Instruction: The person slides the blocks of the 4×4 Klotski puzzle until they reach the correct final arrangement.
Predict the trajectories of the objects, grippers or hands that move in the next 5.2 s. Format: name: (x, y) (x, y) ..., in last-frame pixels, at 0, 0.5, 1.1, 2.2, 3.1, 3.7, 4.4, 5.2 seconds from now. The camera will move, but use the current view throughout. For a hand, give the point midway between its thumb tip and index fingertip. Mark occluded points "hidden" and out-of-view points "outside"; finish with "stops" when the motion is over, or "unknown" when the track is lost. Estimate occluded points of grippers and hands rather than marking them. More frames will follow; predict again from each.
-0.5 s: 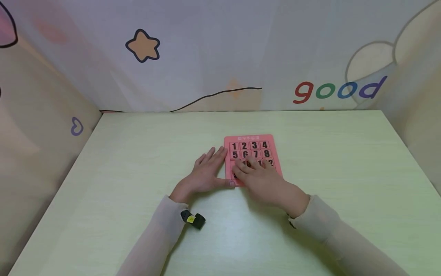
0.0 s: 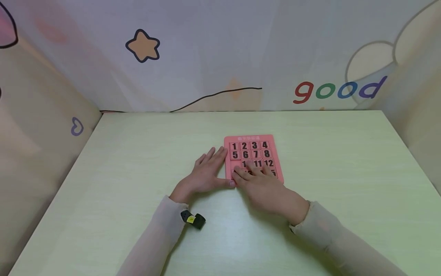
pink number 9 tile: (237, 174) (236, 166) stops
pink number 14 tile: hidden hidden hidden hidden (259, 174) (258, 174) (248, 174) (248, 174)
right hand: (240, 179) (238, 172) (245, 171) (245, 183) (256, 182) (259, 182) (248, 183) (260, 181)

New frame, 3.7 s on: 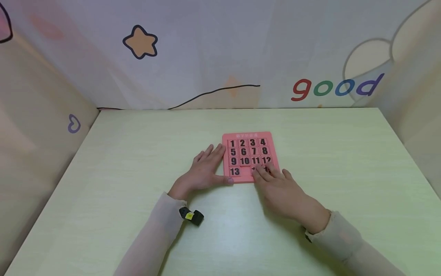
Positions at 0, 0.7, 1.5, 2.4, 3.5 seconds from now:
pink number 14 tile: (256, 171) (246, 171) stops
pink number 15 tile: (269, 170) (269, 170) (269, 170) (268, 170) (257, 171)
right hand: (257, 179) (246, 180) (258, 177) (262, 179) (248, 183)

